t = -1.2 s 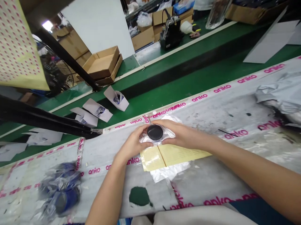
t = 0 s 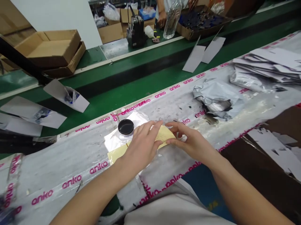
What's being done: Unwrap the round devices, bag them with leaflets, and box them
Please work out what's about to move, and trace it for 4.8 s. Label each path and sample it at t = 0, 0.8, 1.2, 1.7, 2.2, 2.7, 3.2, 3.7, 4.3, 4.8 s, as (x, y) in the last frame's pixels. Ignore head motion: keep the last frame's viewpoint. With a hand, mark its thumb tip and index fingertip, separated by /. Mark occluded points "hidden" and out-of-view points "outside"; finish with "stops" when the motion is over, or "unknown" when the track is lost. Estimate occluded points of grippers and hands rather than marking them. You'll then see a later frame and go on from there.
left hand: (161, 141)/(164, 124) (159, 136)/(163, 139) (159, 136)/(163, 139) (162, 140)/(165, 138) (162, 141)/(165, 140) (146, 125)/(154, 122) (130, 136)/(125, 122) (129, 135)/(124, 123) (127, 134)/(127, 122) (128, 134)/(128, 122)
right hand: (167, 137)/(165, 127) (167, 137)/(162, 136) (166, 136)/(164, 137) (168, 138)/(167, 142) (166, 138)/(168, 140) (175, 123)/(176, 127) (140, 124)/(144, 128) (128, 132)/(129, 136) stops

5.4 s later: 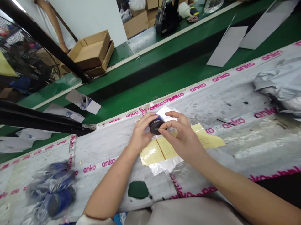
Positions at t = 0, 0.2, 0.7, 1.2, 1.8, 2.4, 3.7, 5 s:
right hand: (162, 129)/(162, 131) (163, 129)/(162, 131) (163, 128)/(162, 131) (163, 128)/(163, 130) (164, 127)/(164, 130) (162, 131)/(161, 133) (163, 128)/(162, 131) (165, 121)/(162, 121)

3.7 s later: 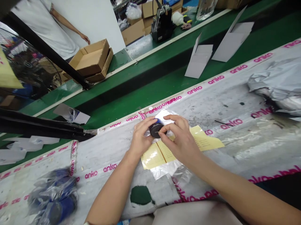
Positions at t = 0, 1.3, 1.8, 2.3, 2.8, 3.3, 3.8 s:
round black and blue device: (156, 129) (157, 128) (155, 125) (156, 123) (145, 128) (140, 126) (135, 122)
yellow label sheet: (180, 147) (180, 147) (180, 147) (180, 147) (180, 147) (180, 147) (172, 148)
left hand: (156, 131)/(158, 121) (158, 133)/(156, 119) (155, 135)/(151, 112) (95, 155)/(101, 157) (144, 139)/(140, 131) (142, 138)/(140, 137) (138, 136)/(139, 137)
right hand: (162, 132)/(162, 134) (164, 124)/(161, 124) (155, 132)/(149, 117) (154, 132)/(153, 115) (175, 136)/(172, 133) (143, 130)/(129, 119) (163, 139)/(160, 137)

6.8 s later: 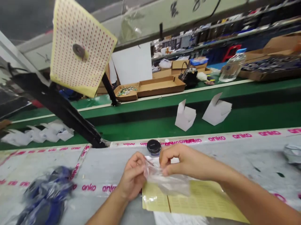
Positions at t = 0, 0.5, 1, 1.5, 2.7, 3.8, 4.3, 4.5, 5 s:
round black and blue device: (154, 148) (154, 148) (155, 148) (154, 141) (174, 112) (159, 117) (158, 120) (158, 120) (155, 122)
small white open box: (185, 117) (185, 117) (185, 117) (185, 117) (174, 120) (160, 117) (156, 121) (158, 119) (155, 122)
clear plastic bag: (166, 178) (161, 159) (156, 148) (154, 139) (174, 111) (159, 117) (158, 120) (158, 120) (155, 122)
left hand: (145, 165)/(144, 164) (148, 150)/(146, 156) (146, 147)/(146, 147) (150, 141)/(145, 135) (182, 125)/(167, 108) (160, 130)/(154, 121) (157, 141)/(156, 141) (156, 143)/(156, 143) (165, 168)/(166, 160)
right hand: (161, 171)/(164, 171) (162, 151)/(161, 150) (166, 145)/(162, 145) (152, 137)/(152, 133) (173, 112)/(171, 105) (159, 131)/(154, 119) (157, 127)/(154, 122) (162, 128)/(155, 119) (174, 167)/(171, 162)

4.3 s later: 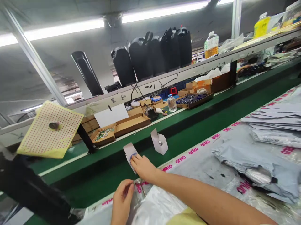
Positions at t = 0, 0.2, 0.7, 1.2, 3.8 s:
left hand: (135, 181)/(135, 181) (135, 183)/(137, 183) (149, 214)/(148, 203) (144, 219)/(145, 208) unknown
right hand: (135, 165)/(131, 160) (138, 164)/(130, 157) (157, 208)/(152, 202) (152, 209)/(148, 200) (113, 207)/(112, 194)

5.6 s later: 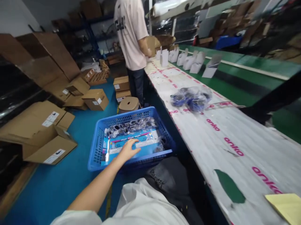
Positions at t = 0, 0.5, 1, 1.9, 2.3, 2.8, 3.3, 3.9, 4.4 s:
small bunch of wrapped round devices: (161, 144) (161, 144) (159, 148) (152, 141) (167, 107) hidden hidden hidden hidden
left hand: (145, 150)/(142, 144) (136, 159)/(137, 154) (161, 147)/(161, 145) (151, 143)/(154, 136) (170, 111)/(170, 99) (241, 137)/(253, 112) (119, 135)/(115, 126) (119, 134)/(117, 130) (117, 130)/(117, 132)

